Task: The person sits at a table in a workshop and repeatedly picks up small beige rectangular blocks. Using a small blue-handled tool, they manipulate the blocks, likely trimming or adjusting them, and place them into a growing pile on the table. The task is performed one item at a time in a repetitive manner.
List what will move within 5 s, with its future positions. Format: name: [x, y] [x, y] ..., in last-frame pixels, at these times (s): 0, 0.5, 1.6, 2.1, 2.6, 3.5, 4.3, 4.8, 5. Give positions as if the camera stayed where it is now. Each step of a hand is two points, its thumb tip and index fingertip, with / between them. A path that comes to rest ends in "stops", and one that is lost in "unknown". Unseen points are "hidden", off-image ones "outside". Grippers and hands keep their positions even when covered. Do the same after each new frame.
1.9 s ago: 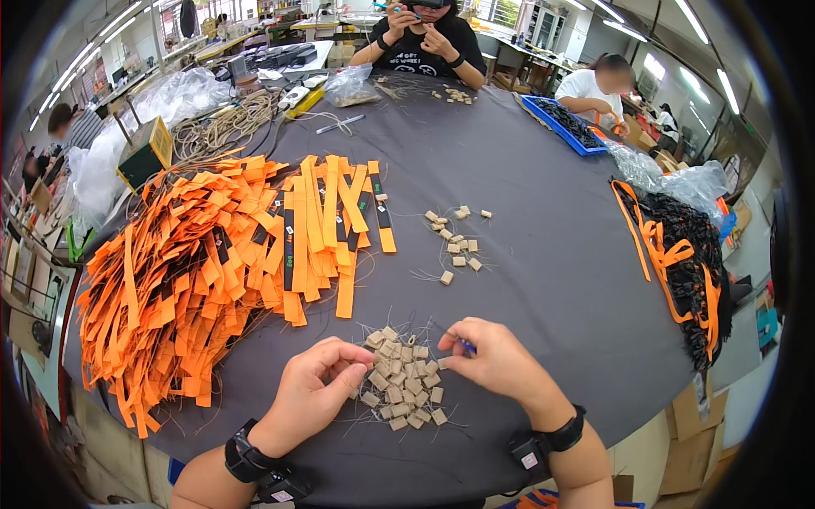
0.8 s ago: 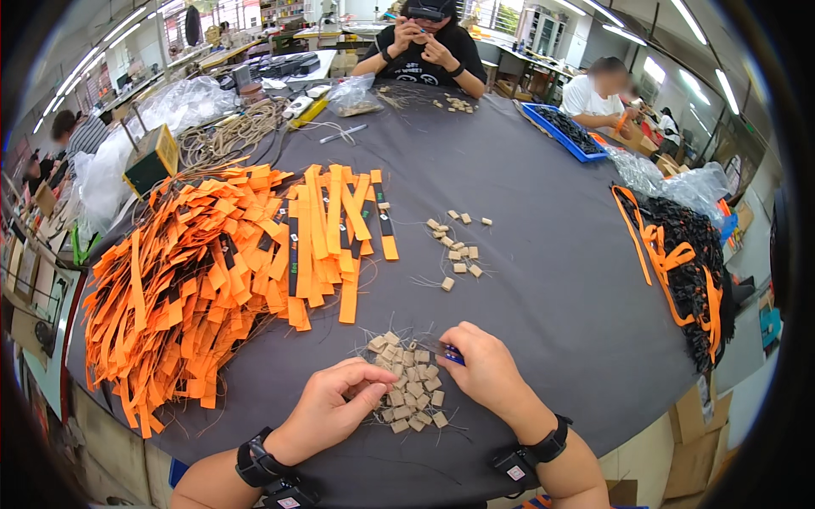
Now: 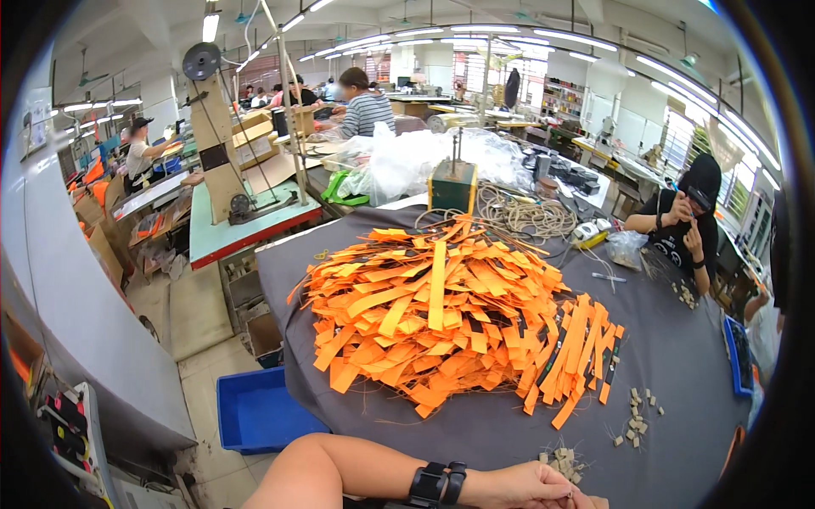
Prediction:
blue-handled thread snips: hidden hidden outside [572, 488] [567, 486] [561, 488] [568, 485] [571, 504] [571, 505]
small beige block: hidden hidden [558, 502] [555, 473] [555, 474] [553, 476] [553, 476] [555, 483] [552, 491]
left hand: [572, 489]/[577, 503] [564, 496]/[577, 498] [546, 505]/[564, 495] [548, 471]/[562, 470] [550, 473]/[562, 470] [549, 474]/[561, 471] [547, 475]/[561, 471] [549, 486]/[557, 480] [546, 490]/[551, 487]
right hand: [567, 508]/[577, 493] outside/[573, 501] [558, 505]/[572, 501] [565, 501]/[587, 479] [558, 501]/[582, 478] [557, 500]/[573, 481] [560, 497]/[579, 478] [555, 498]/[575, 484] [557, 496]/[560, 496]

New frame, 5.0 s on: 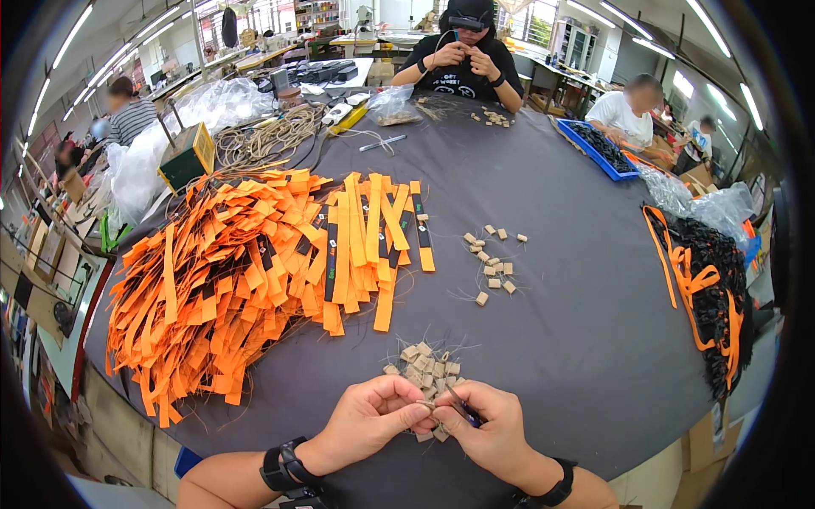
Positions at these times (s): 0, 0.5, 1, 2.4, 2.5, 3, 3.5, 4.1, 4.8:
blue-handled thread snips: [465, 408] [467, 392] [441, 393] [439, 396] [446, 391] [444, 392] [440, 394] [475, 395] [477, 389]
small beige block: [428, 405] [432, 407] [412, 388] [418, 391] [416, 390] [417, 390] [420, 397] [477, 326] [536, 230]
left hand: [419, 409]/[426, 400] [420, 412]/[437, 393] [405, 394]/[423, 373] [408, 399]/[426, 378] [408, 397]/[424, 378] [408, 397]/[423, 377] [410, 402]/[429, 381] [410, 412]/[421, 360] [381, 392]/[384, 377]
right hand: [436, 410]/[443, 406] [438, 404]/[439, 403] [444, 407]/[448, 375] [448, 409]/[450, 386] [451, 405]/[456, 381] [450, 404]/[455, 381] [448, 405]/[452, 382] [451, 403]/[451, 410] [460, 393]/[452, 371]

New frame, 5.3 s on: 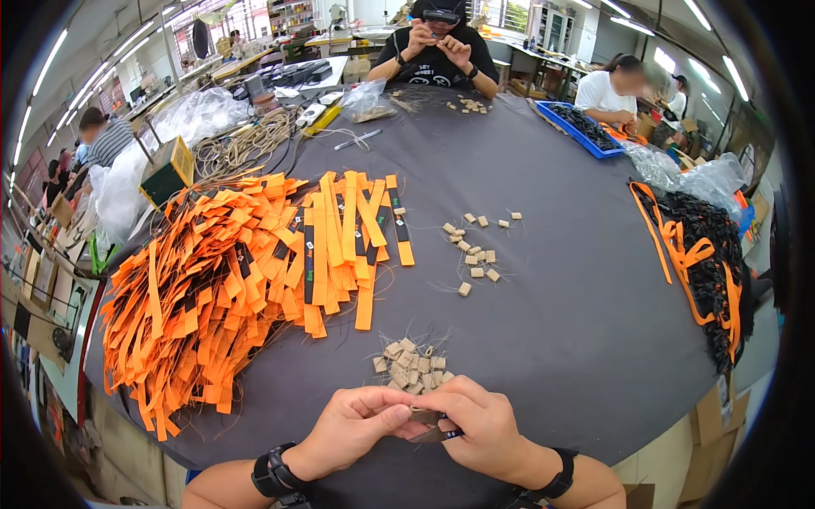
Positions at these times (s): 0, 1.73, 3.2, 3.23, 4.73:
blue-handled thread snips: [441, 424] [426, 391] [420, 393] [420, 392] [456, 380]
small beige block: [418, 410] [399, 391] [400, 386] [400, 386] [417, 400]
left hand: [405, 411]/[420, 399] [389, 399]/[406, 377] [392, 395]/[407, 376] [391, 396]/[407, 376] [404, 406]/[417, 392]
right hand: [440, 417]/[418, 399] [434, 404]/[430, 378] [432, 406]/[429, 383] [432, 406]/[429, 383] [430, 396]/[425, 401]

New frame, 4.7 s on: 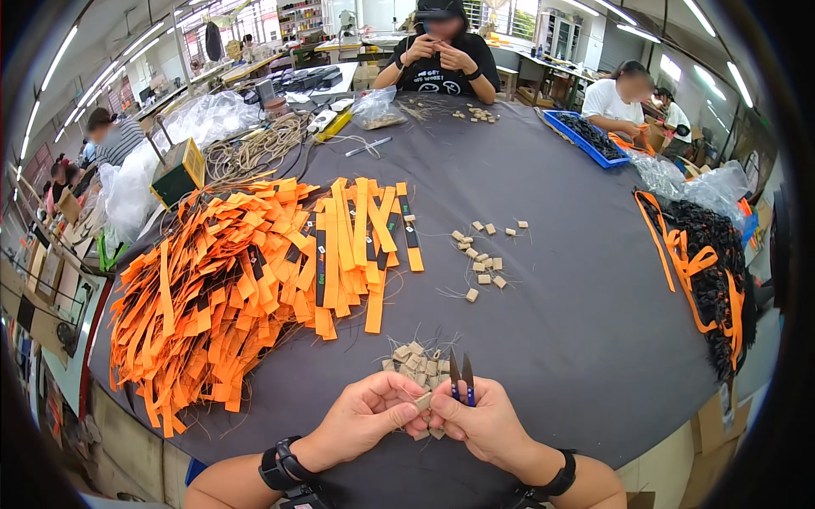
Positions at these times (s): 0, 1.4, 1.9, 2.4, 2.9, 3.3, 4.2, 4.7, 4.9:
blue-handled thread snips: [462, 382] [430, 394] [439, 390] [436, 390] [447, 391] [470, 388] [491, 383] [495, 378] [496, 377]
small beige block: [424, 401] [407, 388] [408, 387] [407, 388] [409, 389] hidden hidden hidden hidden
left hand: [411, 406]/[423, 394] [397, 395]/[414, 377] [398, 396]/[414, 377] [398, 397]/[415, 377] [402, 398]/[417, 378] [404, 402]/[415, 381] [412, 388]/[408, 387] [444, 405]/[452, 414] [450, 412]/[458, 415]
right hand: [436, 398]/[431, 402] [439, 407]/[440, 381] [440, 404]/[442, 381] [441, 402]/[444, 378] [441, 401]/[441, 385] [448, 391]/[447, 403] [465, 393]/[457, 386] [469, 396]/[471, 400] [471, 394]/[472, 399]

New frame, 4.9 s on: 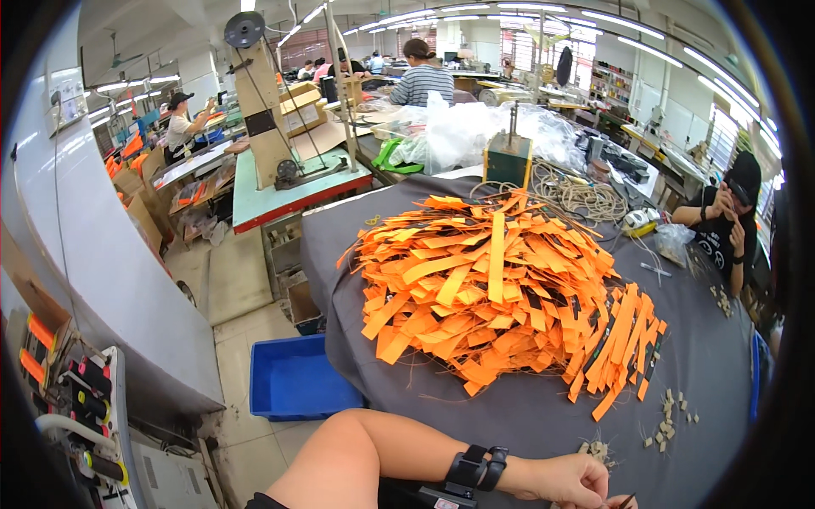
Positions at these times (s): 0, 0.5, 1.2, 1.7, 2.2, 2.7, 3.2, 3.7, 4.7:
blue-handled thread snips: [627, 501] outside [602, 486] [600, 486] [598, 485] [599, 487] [598, 486] [608, 500] [609, 496]
left hand: [602, 503]/[597, 508] [592, 498]/[605, 493] [583, 470]/[596, 466] [583, 470]/[596, 468] [585, 471]/[598, 470] [585, 471]/[598, 467] [583, 473]/[597, 469] [583, 479]/[589, 475] [580, 482]/[593, 477]
right hand: [604, 503]/[600, 507] [600, 498]/[603, 496] [592, 500]/[617, 482] [591, 499]/[614, 481] [590, 497]/[610, 482] [591, 500]/[612, 484] [589, 498]/[610, 483] [595, 496]/[603, 488] [599, 490]/[609, 479]

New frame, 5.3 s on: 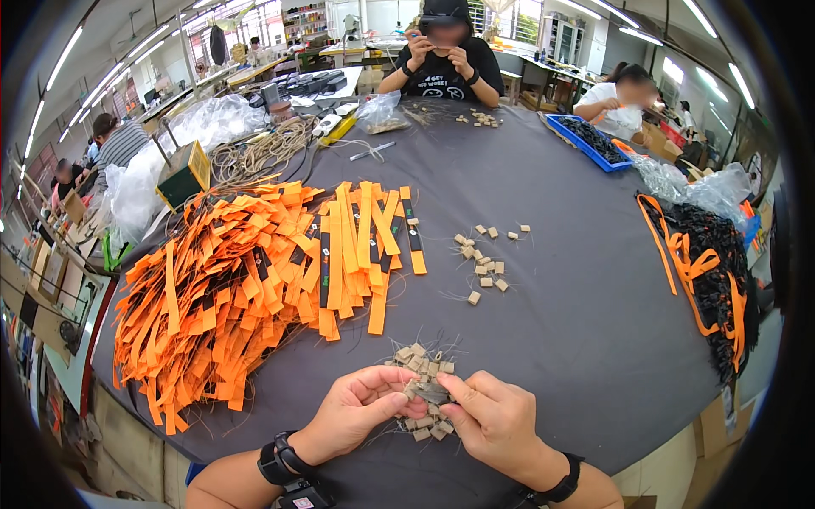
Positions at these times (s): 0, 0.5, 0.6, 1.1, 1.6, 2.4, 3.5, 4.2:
blue-handled thread snips: [436, 393] [431, 397] [431, 396] [438, 389] [438, 394] [497, 326] [444, 425] [457, 392]
small beige block: hidden hidden hidden hidden hidden [398, 409] [419, 404] [414, 397]
left hand: [400, 396]/[417, 377] [404, 400]/[421, 382] [405, 400]/[421, 382] [403, 397]/[418, 379] [404, 400]/[420, 383] [391, 412]/[397, 401] [412, 410]/[424, 397] [402, 401]/[426, 384]
right hand: [443, 409]/[444, 379] [440, 409]/[439, 383] [440, 409]/[439, 384] [447, 406]/[447, 378] [446, 402]/[445, 384] [484, 341]/[470, 327] [434, 420]/[424, 395] [438, 404]/[448, 372]

